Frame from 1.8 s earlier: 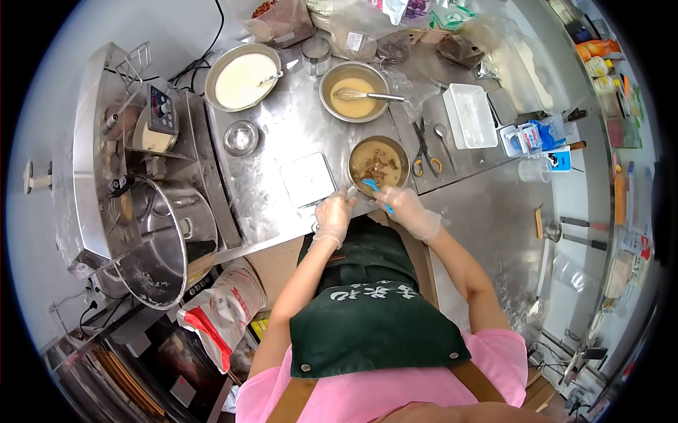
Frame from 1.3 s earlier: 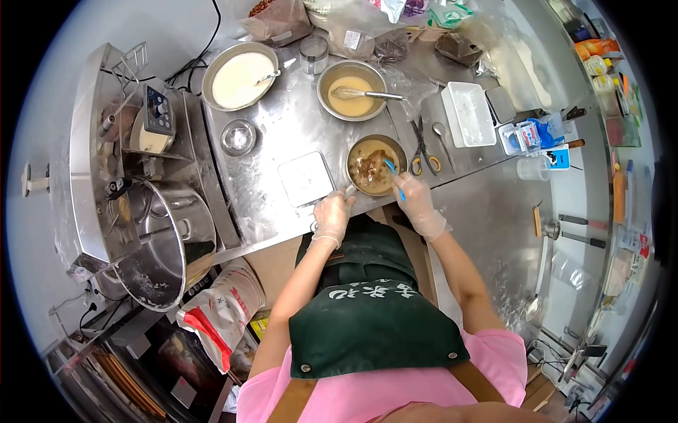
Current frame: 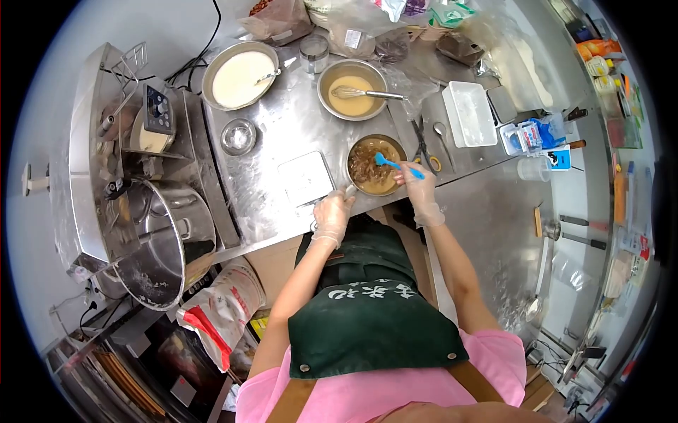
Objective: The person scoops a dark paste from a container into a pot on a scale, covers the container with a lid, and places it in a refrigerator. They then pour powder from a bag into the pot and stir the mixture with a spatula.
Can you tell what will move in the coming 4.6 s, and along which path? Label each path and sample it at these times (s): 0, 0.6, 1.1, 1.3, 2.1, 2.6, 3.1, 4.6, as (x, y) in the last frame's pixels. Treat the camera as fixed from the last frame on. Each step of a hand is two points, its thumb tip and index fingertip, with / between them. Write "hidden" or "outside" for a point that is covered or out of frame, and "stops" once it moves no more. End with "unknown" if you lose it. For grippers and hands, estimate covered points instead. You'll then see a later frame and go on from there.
blue silicone spatula: (398, 166) (386, 180) (378, 180) (389, 172) (386, 191) (412, 170) (385, 178) (385, 173)
right hand: (401, 165)/(397, 165) (387, 189)/(388, 186) (379, 191)/(378, 185) (387, 185)/(386, 176) (386, 195)/(386, 189) (412, 170)/(412, 169) (392, 176)/(388, 175) (385, 186)/(383, 177)

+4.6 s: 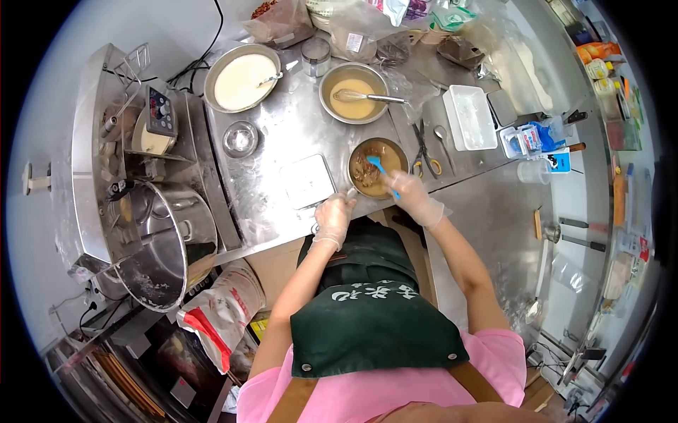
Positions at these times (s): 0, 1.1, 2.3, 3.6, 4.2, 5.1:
blue silicone spatula: (386, 177) (390, 191) (402, 176) (386, 178) (386, 197) (390, 163)
right hand: (385, 189)/(384, 180) (388, 202)/(388, 192) (402, 180)/(400, 177) (386, 187)/(383, 180) (386, 201)/(385, 195) (395, 161)/(389, 160)

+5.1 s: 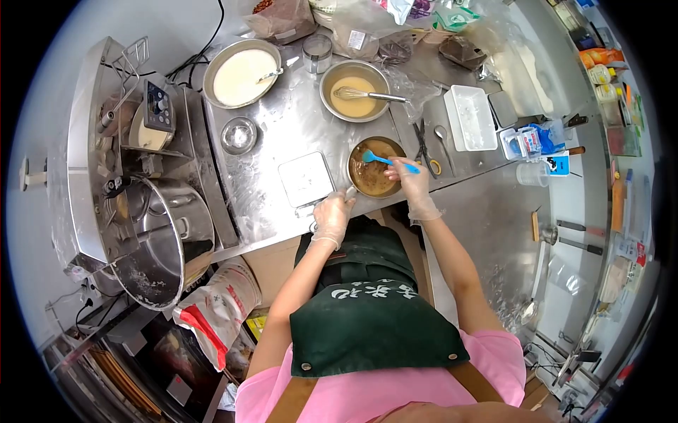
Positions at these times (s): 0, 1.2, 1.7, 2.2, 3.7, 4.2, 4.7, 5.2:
blue silicone spatula: (390, 162) (387, 190) (368, 191) (382, 191) (369, 197) (387, 184) (383, 188) (383, 175)
right hand: (395, 160)/(390, 160) (386, 199)/(384, 198) (367, 197)/(367, 195) (378, 199)/(380, 201) (371, 205)/(370, 203) (378, 192)/(381, 193) (380, 194)/(380, 188) (381, 186)/(381, 180)

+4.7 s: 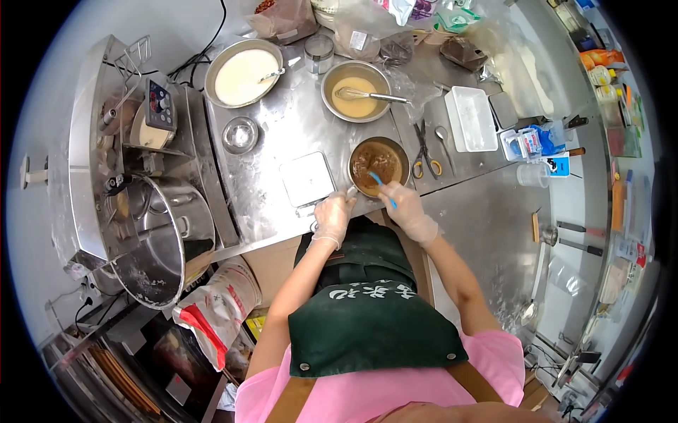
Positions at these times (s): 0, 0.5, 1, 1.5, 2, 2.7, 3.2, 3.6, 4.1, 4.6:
steel saucepan with long handle: (378, 167) (379, 167) (379, 166) (378, 167) (378, 167) (331, 168) (315, 179) (374, 172) (377, 167) (377, 167)
blue silicone spatula: (383, 188) (384, 175) (383, 186) (392, 190) (391, 178) (360, 178) (343, 172) (396, 171) stops
left hand: (354, 200)/(346, 197) (354, 200)/(345, 196) (353, 201)/(344, 199) (353, 200)/(344, 199) (352, 200)/(345, 192) (305, 213)/(294, 200) (291, 225)/(281, 212) (348, 209)/(340, 198) (298, 243)/(287, 239) (286, 348)/(288, 346)
right hand: (381, 194)/(381, 188) (382, 186)/(382, 180) (383, 194)/(382, 185) (390, 197)/(390, 191) (397, 171)/(392, 174) (364, 176)/(360, 174) (369, 178)/(369, 168) (420, 200)/(402, 199) (373, 208)/(347, 220) (273, 325)/(276, 325)

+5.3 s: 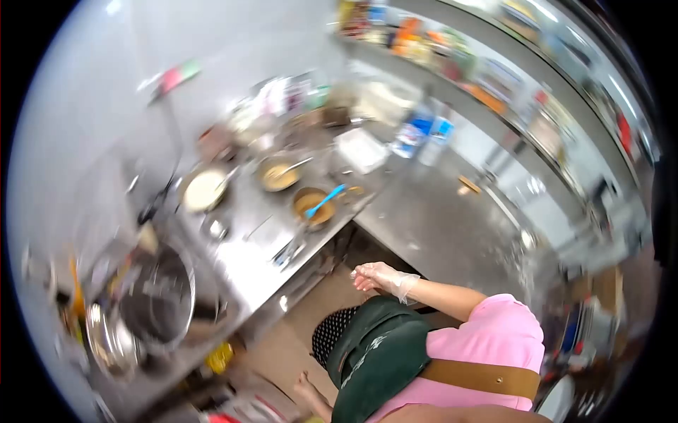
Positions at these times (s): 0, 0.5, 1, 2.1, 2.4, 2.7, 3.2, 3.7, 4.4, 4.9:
steel saucepan with long handle: (314, 207) (314, 207) (314, 207) (313, 207) (298, 206) (272, 226) (266, 230) stops
blue silicone spatula: (325, 201) (325, 201) (325, 201) (325, 201) (312, 201) (284, 222) (282, 229) stops
gold and silver foil powder bag: hidden (569, 145) hidden (392, 211) (380, 196) (364, 197) (346, 217) (348, 223) (310, 223) (302, 226)
left hand: (303, 374)/(307, 373) (371, 292)/(371, 294) (396, 272)/(389, 276) (304, 235)/(296, 224) (291, 237)/(283, 227) (266, 259)/(258, 249) (292, 269)/(281, 257) (308, 254)/(305, 254) (306, 229)/(311, 226) (309, 231)/(311, 225)
right hand: (358, 268)/(354, 276) (527, 191)/(525, 191) (569, 156)/(575, 150) (401, 191)/(399, 193) (388, 177)/(389, 183) (373, 179)/(373, 182) (351, 201)/(351, 201) (354, 207)/(352, 207) (296, 205)/(296, 200) (276, 213)/(281, 210)

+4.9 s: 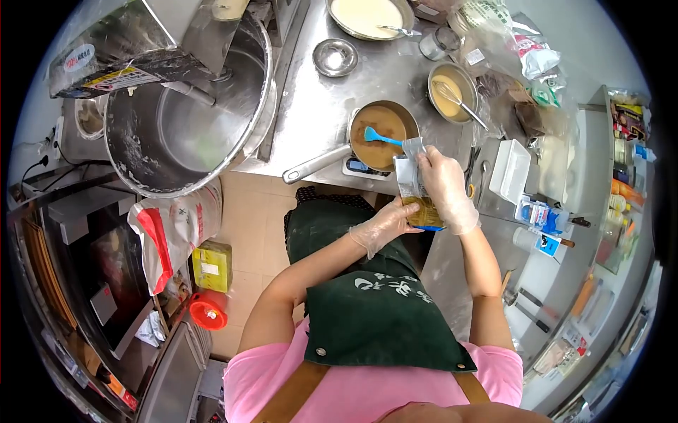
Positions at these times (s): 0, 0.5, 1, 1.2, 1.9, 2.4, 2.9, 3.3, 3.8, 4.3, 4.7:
right hand: (420, 155)/(426, 157) (414, 147)/(420, 151) (409, 145)/(416, 148) (407, 144)/(415, 148) (420, 162)/(426, 162) (415, 157)/(422, 159) (406, 146)/(414, 150) (408, 150)/(417, 153) (422, 164)/(428, 166) stops

